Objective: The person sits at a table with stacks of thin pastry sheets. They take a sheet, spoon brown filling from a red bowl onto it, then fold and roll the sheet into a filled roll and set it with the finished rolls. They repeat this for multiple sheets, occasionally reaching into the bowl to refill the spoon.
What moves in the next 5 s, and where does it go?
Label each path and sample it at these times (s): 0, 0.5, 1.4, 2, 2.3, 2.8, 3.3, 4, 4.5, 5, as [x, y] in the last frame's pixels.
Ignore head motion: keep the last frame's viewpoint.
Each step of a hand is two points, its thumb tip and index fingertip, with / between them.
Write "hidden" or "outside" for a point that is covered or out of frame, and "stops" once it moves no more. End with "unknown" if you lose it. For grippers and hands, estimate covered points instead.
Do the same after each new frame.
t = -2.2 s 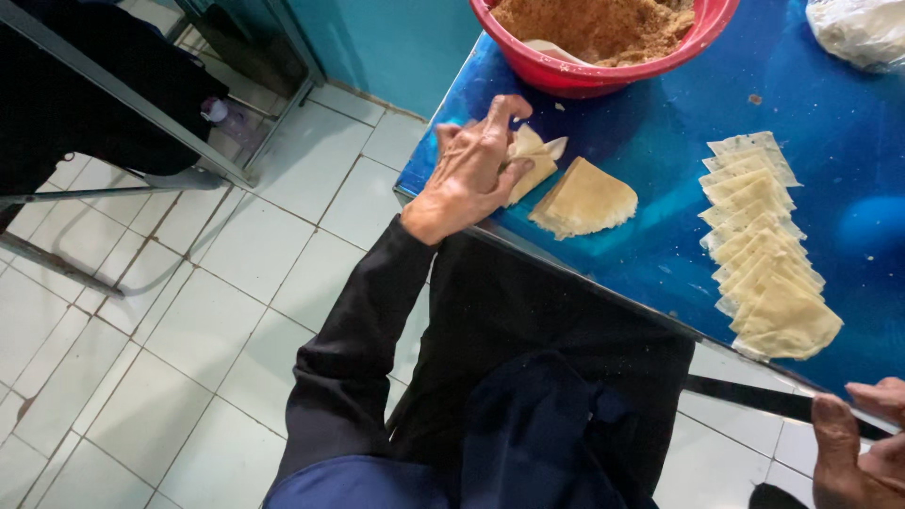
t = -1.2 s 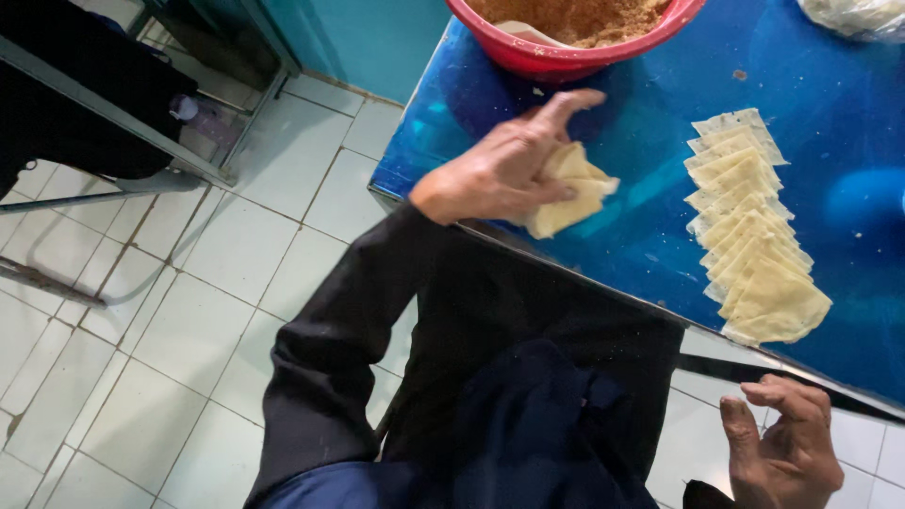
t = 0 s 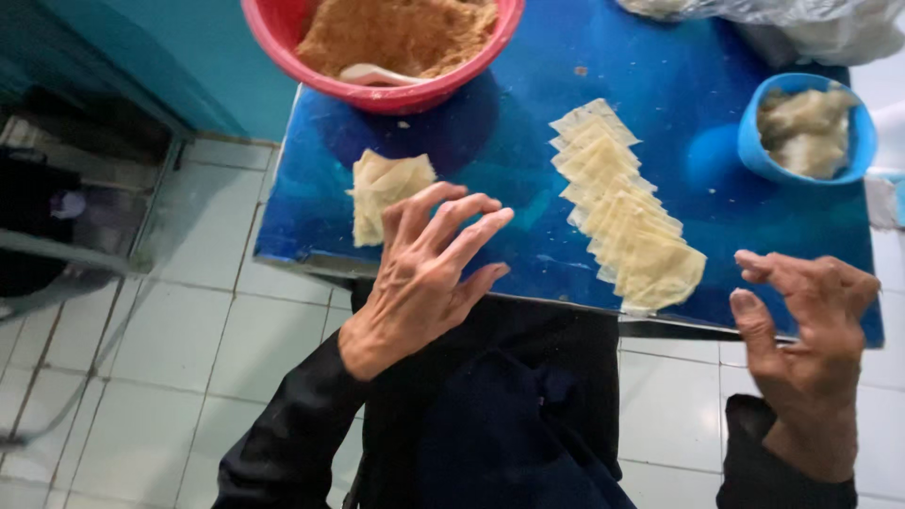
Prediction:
thin pastry sheet: [663, 274] [663, 274] [663, 274] [663, 274] [656, 278] [653, 272] [662, 244] [614, 154] [510, 227] [511, 213]
left hand: [504, 279]/[511, 216] [596, 409]/[628, 332] [482, 367]/[486, 292] [536, 377]/[553, 315] [592, 339]/[620, 288] [595, 316]/[617, 284] [594, 318]/[617, 282] [523, 274]/[513, 205] [439, 256]/[430, 251] [342, 135]/[269, 71]
right hand: [741, 300]/[747, 269] [621, 356]/[651, 330] [803, 203]/[799, 195] [675, 315]/[681, 304] [681, 317]/[680, 292] [677, 290]/[686, 280] [695, 234]/[700, 221] [624, 140]/[629, 120] [490, 272]/[486, 239] [447, 48]/[449, 38]

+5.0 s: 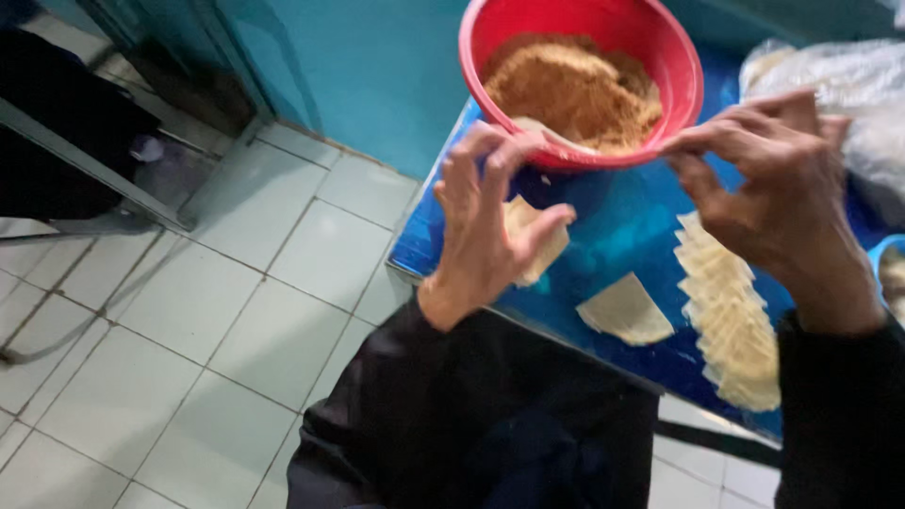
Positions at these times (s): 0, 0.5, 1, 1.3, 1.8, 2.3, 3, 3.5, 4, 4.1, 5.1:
red plastic bowl of brown filling: [581, 73] [573, 68] [582, 75] [582, 77] [580, 84] [579, 88] [585, 93] [607, 112] [640, 178] stops
small cream plastic spoon: [556, 137] [556, 137] [550, 159] [551, 155] [613, 138] [608, 160] [652, 150] [689, 168] [706, 252] [689, 297] [669, 333]
left hand: [572, 220]/[544, 155] [537, 186]/[520, 159] [535, 188]/[525, 166] [532, 192]/[527, 170] [539, 193]/[529, 177] [534, 195]/[529, 176] [551, 200]/[534, 169] [554, 205]/[541, 174] [571, 272]/[542, 221] [587, 322]/[571, 291] [597, 348]/[590, 324]
right hand: [679, 170]/[684, 162] [622, 145]/[620, 135] [575, 180]/[591, 173] [577, 172]/[594, 159] [641, 138]/[632, 129] [631, 151]/[623, 149] [713, 142]/[690, 137] [743, 168]/[721, 164] [780, 268]/[744, 255] [754, 301]/[726, 287] [720, 360]/[706, 344]

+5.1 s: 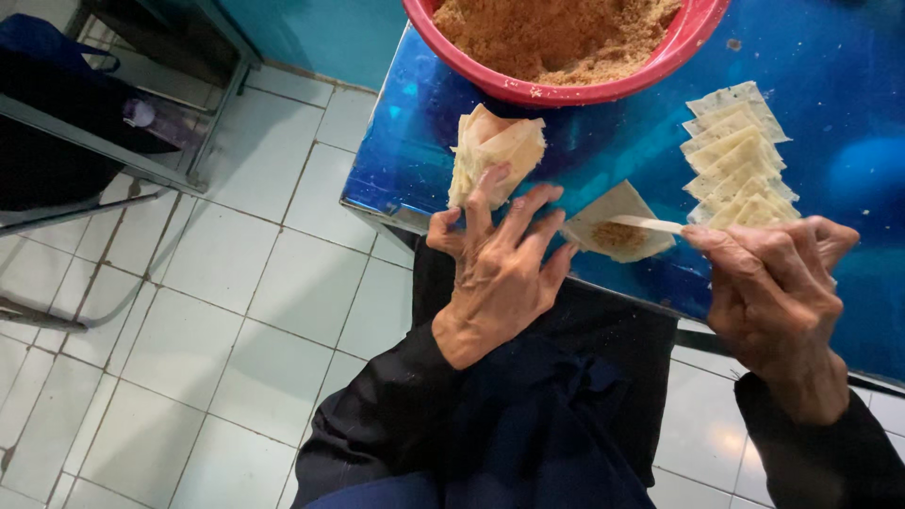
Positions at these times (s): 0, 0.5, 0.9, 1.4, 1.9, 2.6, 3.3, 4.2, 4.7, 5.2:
small cream plastic spoon: [651, 225] [759, 60] [602, 38] stops
thin pastry sheet: [621, 226] [621, 226] [621, 226] [623, 226] [623, 228] [629, 226] [629, 224] [628, 214] stops
left hand: [566, 250]/[555, 224] [556, 243]/[559, 226] [560, 232]/[570, 226] [560, 223]/[564, 220] [571, 228]/[592, 217] [601, 236]/[604, 222] [603, 243]/[593, 233] [613, 230]/[613, 210] [613, 220]/[619, 202] [616, 208]/[633, 181]
right hand: [711, 248]/[691, 231] [788, 139]/[788, 123] [659, 104]/[655, 63] [664, 266]/[671, 240] [662, 245]/[669, 227] [646, 254]/[654, 226] [639, 249]/[651, 222] [646, 233]/[640, 217] [651, 228]/[647, 205] [649, 214]/[650, 198]

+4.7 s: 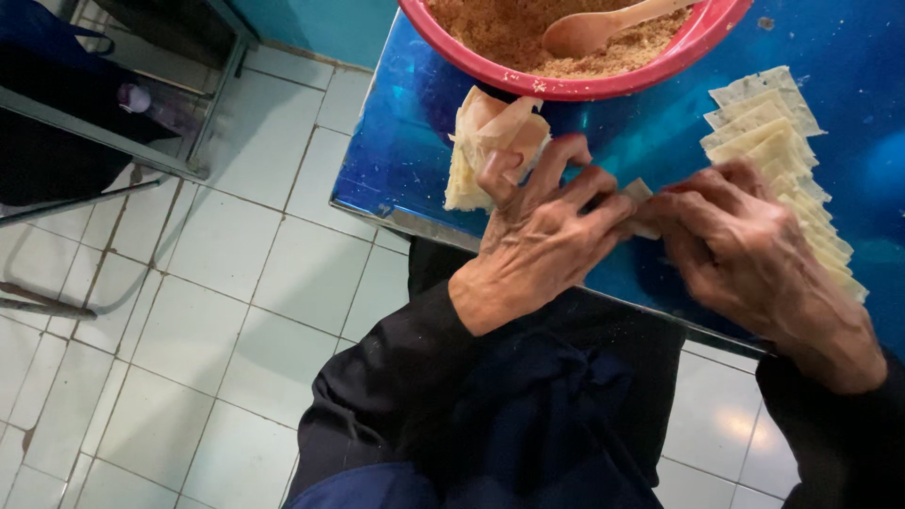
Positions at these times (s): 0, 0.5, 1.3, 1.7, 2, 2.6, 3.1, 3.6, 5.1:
thin pastry sheet: [638, 209] [637, 213] [640, 189] [632, 166] [631, 164] [610, 137] [592, 115] stops
thin pastry sheet: hidden hidden hidden hidden hidden hidden [794, 298] [801, 304] [641, 224]
left hand: [616, 230]/[623, 211] [621, 215]/[639, 186] [617, 205]/[624, 166] [573, 190]/[594, 152] [524, 201]/[485, 122] [502, 196]/[462, 95] [542, 244]/[514, 173] [695, 333]/[745, 296] [579, 176]/[625, 128]
right hand: [658, 235]/[654, 211] [656, 220]/[658, 202] [655, 202]/[663, 196] [642, 208]/[661, 167] [643, 185]/[656, 157] [528, 160]/[525, 137] [814, 344]/[827, 317] [825, 354]/[837, 326] [665, 281]/[666, 268]

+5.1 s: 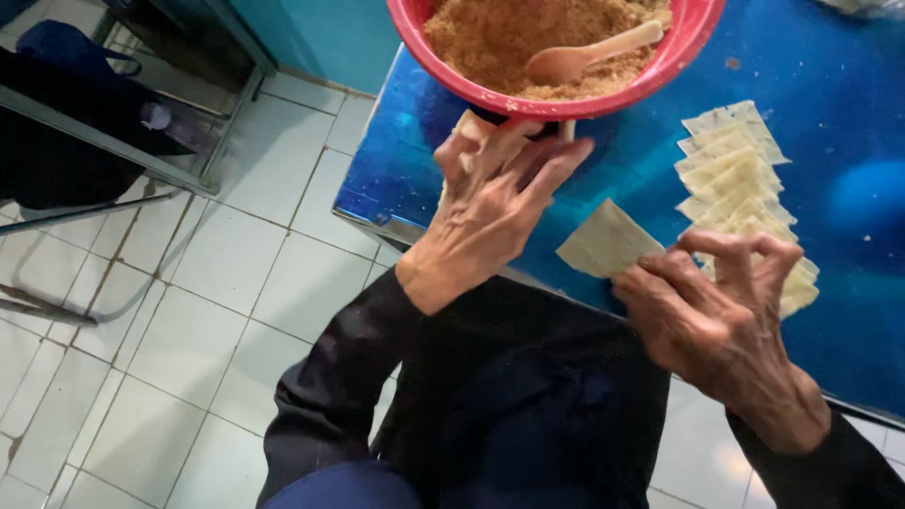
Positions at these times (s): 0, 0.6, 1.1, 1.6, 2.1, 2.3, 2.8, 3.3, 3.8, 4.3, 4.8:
small cream plastic spoon: [590, 55] [590, 55] [564, 20] [562, 8] [522, 39] [532, 14] [526, 24] [529, 10] [654, 126] [659, 231] [639, 238]
left hand: [543, 192]/[580, 147] [548, 207]/[534, 148] [521, 189]/[509, 114] [520, 192]/[507, 116] [525, 193]/[508, 121] [519, 192]/[507, 120] [522, 202]/[504, 133] [517, 197]/[500, 109] [524, 232]/[513, 174] [558, 276]/[543, 251] [553, 267]/[545, 258]
right hand: [622, 293]/[621, 279] [656, 85]/[656, 48] [586, 10]/[605, 9] outside [548, 17]/[560, 23] outside outside/[567, 4] outside [712, 111]/[697, 111] [687, 238]/[692, 223] [691, 253]/[681, 238]

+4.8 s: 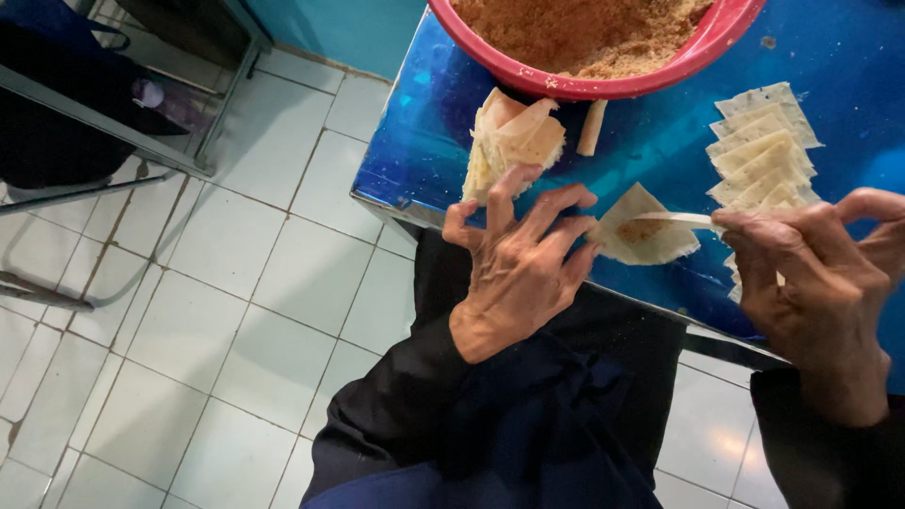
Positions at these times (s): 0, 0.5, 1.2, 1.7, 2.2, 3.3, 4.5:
small cream plastic spoon: [679, 219] [685, 224] [562, 66] stops
left hand: [589, 249]/[582, 239] [589, 245]/[581, 235] [592, 239]/[595, 232] [609, 242]/[612, 233] [621, 243]/[627, 225] [616, 249]/[613, 244] [619, 232]/[630, 209]
right hand: [731, 235]/[722, 219] [744, 246]/[739, 237] [700, 106]/[672, 60] [696, 270]/[719, 241] [687, 257]/[702, 240] [656, 269]/[663, 244] [659, 244]/[660, 217]

